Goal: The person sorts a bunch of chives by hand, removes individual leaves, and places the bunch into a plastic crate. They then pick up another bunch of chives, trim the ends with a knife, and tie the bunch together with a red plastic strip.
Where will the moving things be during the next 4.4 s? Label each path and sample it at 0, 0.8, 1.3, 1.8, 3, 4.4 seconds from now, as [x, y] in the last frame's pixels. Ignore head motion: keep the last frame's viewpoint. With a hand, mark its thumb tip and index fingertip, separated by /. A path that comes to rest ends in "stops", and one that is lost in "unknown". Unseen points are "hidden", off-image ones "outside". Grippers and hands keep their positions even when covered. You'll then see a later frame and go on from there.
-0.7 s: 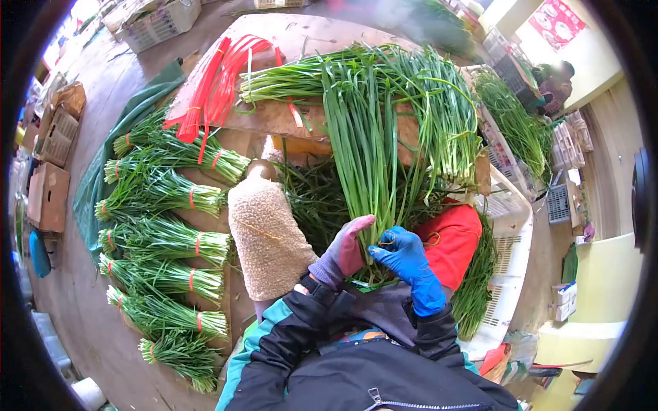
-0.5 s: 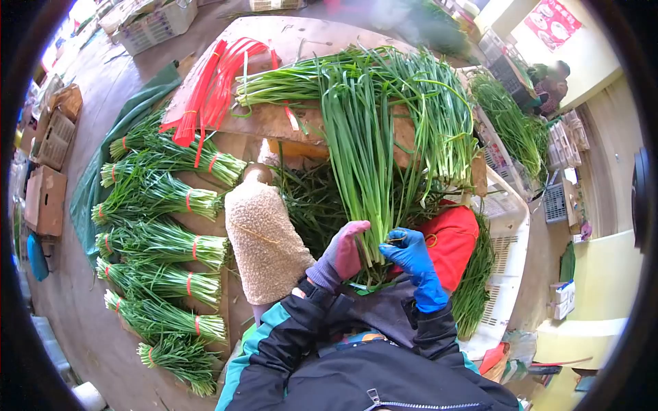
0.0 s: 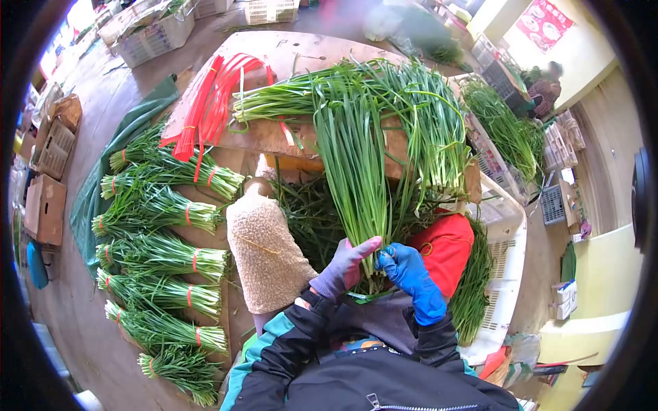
left hand: [378, 241]/[379, 231] [368, 232]/[370, 227] [367, 232]/[373, 224] [375, 244]/[379, 236] [374, 243]/[375, 233] [371, 239]/[376, 228]
right hand: [376, 257]/[381, 261] [501, 247]/[489, 259] [376, 267]/[380, 266] [387, 262]/[387, 270] [427, 207]/[427, 204] [378, 213]/[378, 207]

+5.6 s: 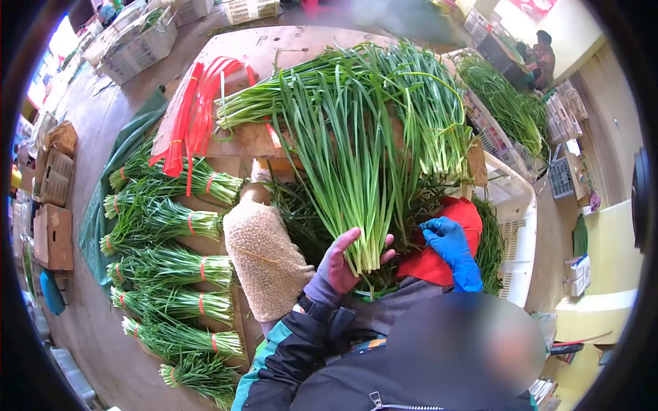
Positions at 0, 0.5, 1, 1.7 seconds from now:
bunch of long green chives: [347, 175] [352, 176] [356, 176] [345, 161]
left hand: [355, 229]/[378, 223] [351, 225]/[376, 219] [356, 224]/[382, 220] [370, 229]/[378, 228]
right hand: [424, 232]/[424, 223] [398, 234]/[404, 238] [392, 242]/[392, 246] [406, 242]/[411, 243]

